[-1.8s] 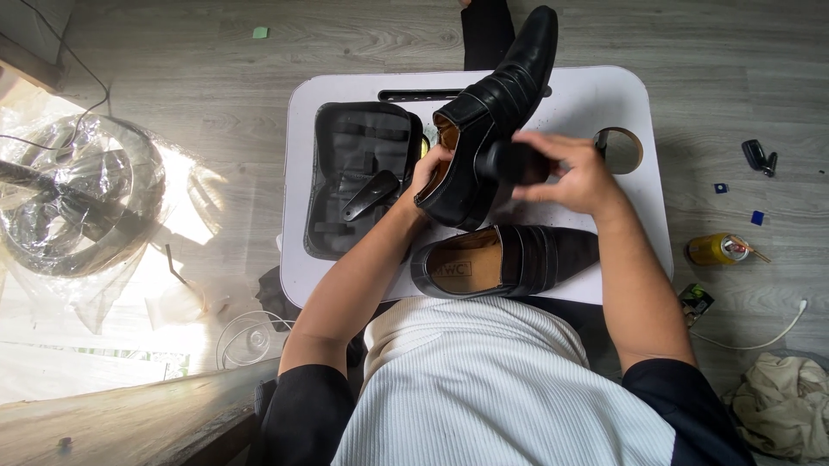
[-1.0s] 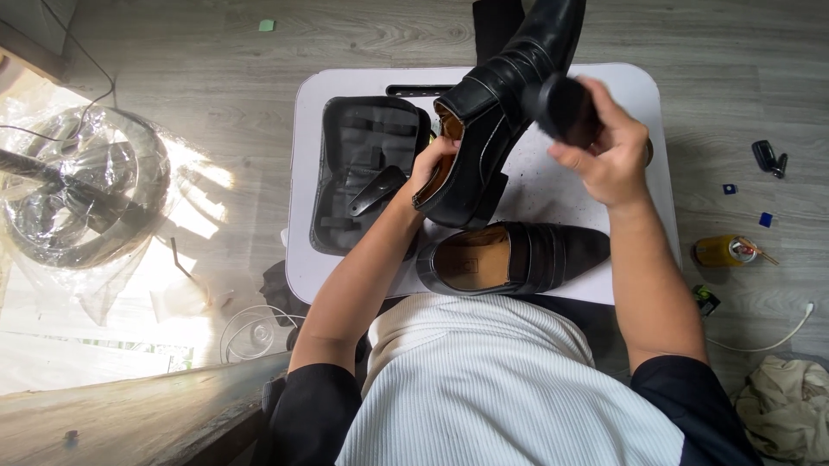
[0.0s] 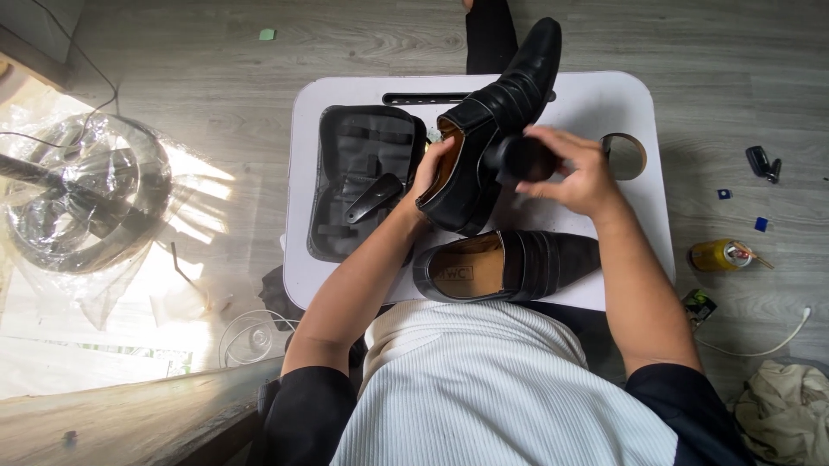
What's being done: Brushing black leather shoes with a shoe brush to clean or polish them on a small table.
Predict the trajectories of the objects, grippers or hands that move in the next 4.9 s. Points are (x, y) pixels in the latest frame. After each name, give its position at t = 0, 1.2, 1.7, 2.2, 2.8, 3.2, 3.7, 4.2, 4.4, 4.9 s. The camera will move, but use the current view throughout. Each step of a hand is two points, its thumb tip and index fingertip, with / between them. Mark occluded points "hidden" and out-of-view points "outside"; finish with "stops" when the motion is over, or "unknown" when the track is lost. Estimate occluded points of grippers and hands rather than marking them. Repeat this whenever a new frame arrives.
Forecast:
black oval shoe brush: (523, 159) (528, 138) (511, 165) (530, 142) (548, 122) (533, 140) (514, 166) (542, 127) (515, 171) (529, 142)
left hand: (457, 140)/(463, 140) (447, 126)/(471, 117) (449, 127)/(470, 117) (449, 127)/(468, 117) (446, 126)/(466, 117) (444, 125)/(464, 115) (444, 126)/(464, 119) (448, 128)/(470, 124) stops
right hand: (514, 187)/(528, 126) (510, 176)/(529, 118) (507, 192)/(516, 133) (516, 183)/(527, 123) (525, 163)/(547, 105) (519, 180)/(532, 122) (510, 190)/(519, 131) (523, 163)/(541, 106) (514, 196)/(517, 136) (513, 179)/(528, 119)

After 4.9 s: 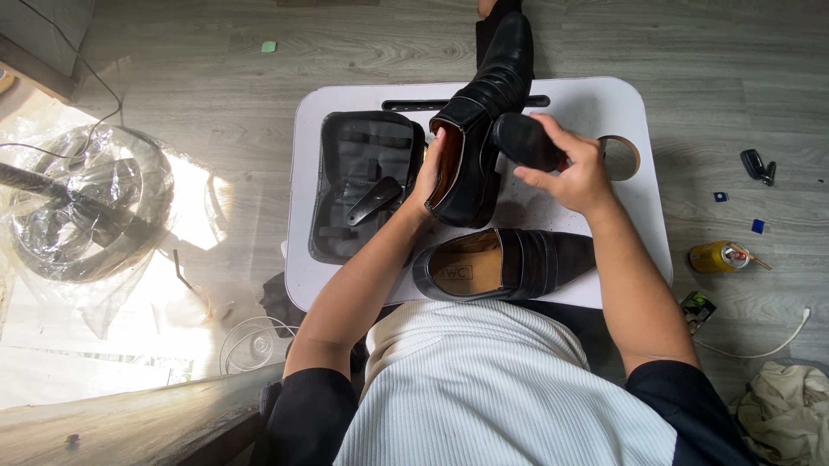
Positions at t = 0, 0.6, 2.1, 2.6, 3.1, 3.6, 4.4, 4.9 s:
black oval shoe brush: (527, 141) (518, 156) (536, 128) (518, 155) (520, 157) (531, 128) (522, 154) (515, 165)
right hand: (512, 177)/(526, 118) (509, 190)/(521, 130) (518, 166)/(534, 109) (512, 183)/(523, 123) (516, 194)/(516, 134) (517, 169)/(528, 113) (517, 184)/(521, 125) (511, 198)/(514, 134)

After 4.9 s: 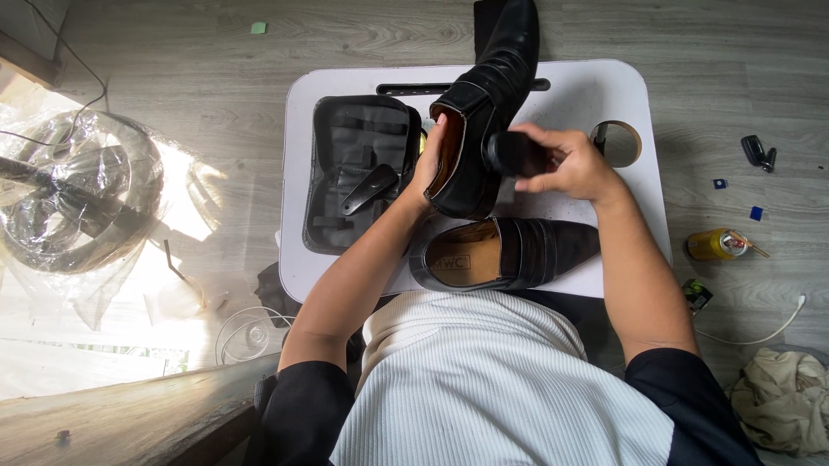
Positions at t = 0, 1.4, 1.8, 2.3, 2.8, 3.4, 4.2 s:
black leather loafer: (482, 102) (481, 100) (485, 102) (497, 117) (501, 148) stops
black oval shoe brush: (516, 154) (534, 109) (535, 111) (563, 94) (546, 118) (541, 116) (549, 112)
left hand: (446, 111)/(469, 108) (447, 117)/(474, 119) (454, 121)/(471, 109) (471, 140)/(473, 92) (485, 159)/(493, 116) (487, 155)/(496, 118) (484, 152)/(477, 117)
right hand: (511, 188)/(515, 122) (518, 159)/(526, 100) (523, 160)/(532, 101) (553, 115)/(559, 86) (544, 133)/(561, 96) stops

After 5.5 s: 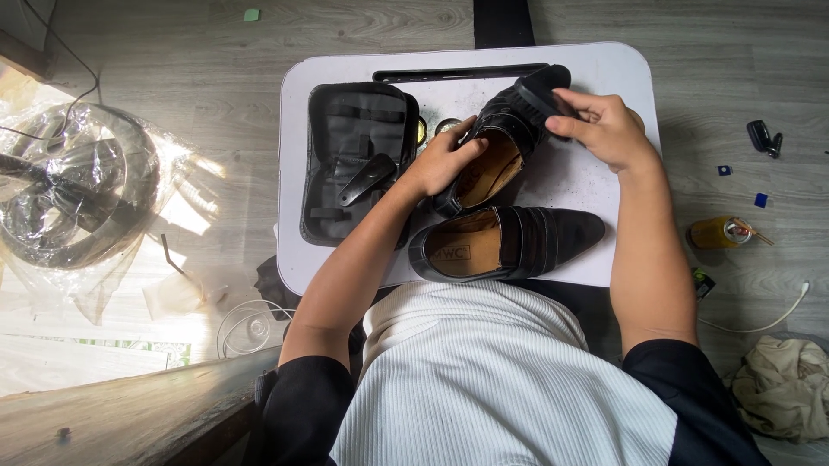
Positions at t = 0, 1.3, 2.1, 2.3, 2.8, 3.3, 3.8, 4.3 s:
black oval shoe brush: (543, 100) (566, 89) (542, 104) (568, 91) (559, 93) (544, 105) (579, 84) (542, 100)
right hand: (546, 122)/(560, 87) (553, 113)/(579, 77) (551, 128)/(559, 87) (550, 120)/(575, 79) (555, 115)/(568, 87) (549, 128)/(559, 87) (563, 106)/(575, 86) (544, 119)/(564, 81)

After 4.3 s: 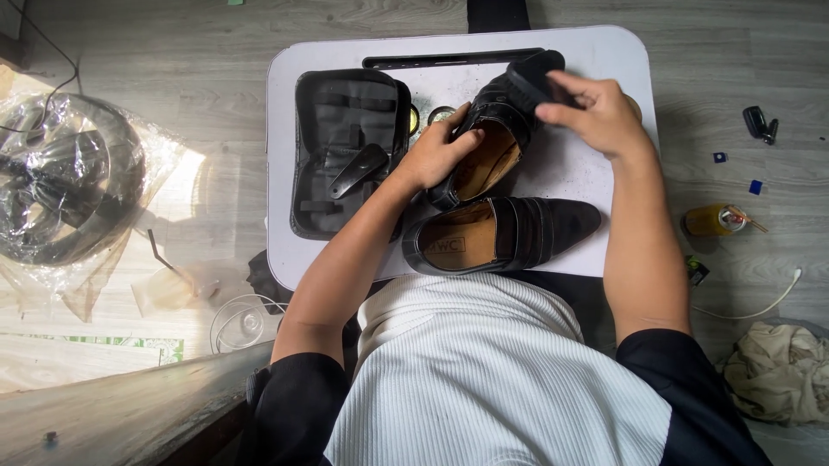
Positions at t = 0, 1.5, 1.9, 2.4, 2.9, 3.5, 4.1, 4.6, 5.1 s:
black oval shoe brush: (536, 87) (567, 55) (547, 75) (570, 54) (543, 76) (540, 79) (543, 81) (570, 56) (555, 69)
left hand: (479, 133)/(465, 103) (499, 153)/(463, 69) (497, 152)/(457, 62) (495, 149)/(462, 67) stops
right hand: (539, 107)/(560, 67) (548, 84)/(560, 48) (540, 102)/(553, 59) (548, 86)/(561, 51) (545, 102)/(561, 53) (542, 106)/(565, 58) (548, 106)/(565, 59) (552, 88)/(578, 51) (551, 95)/(576, 52)

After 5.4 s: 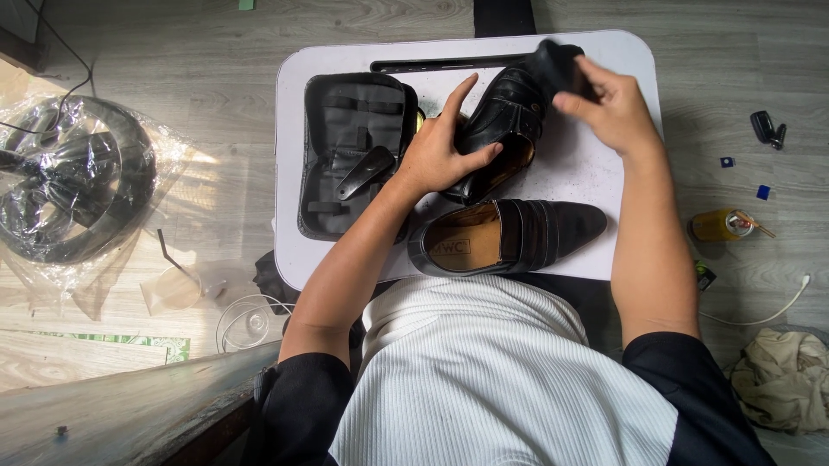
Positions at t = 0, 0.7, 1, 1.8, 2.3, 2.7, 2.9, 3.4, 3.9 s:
black oval shoe brush: (561, 71) (588, 58) (586, 57) (551, 83) (585, 59) (582, 56) (568, 68) (554, 78) (586, 56)
right hand: (560, 98)/(583, 56) (567, 89)/(589, 68) (563, 89)/(586, 69) (551, 112)/(568, 64) (566, 90)/(592, 60) (566, 87)/(583, 67) (565, 96)/(575, 66) (553, 106)/(574, 61) (569, 87)/(590, 65)

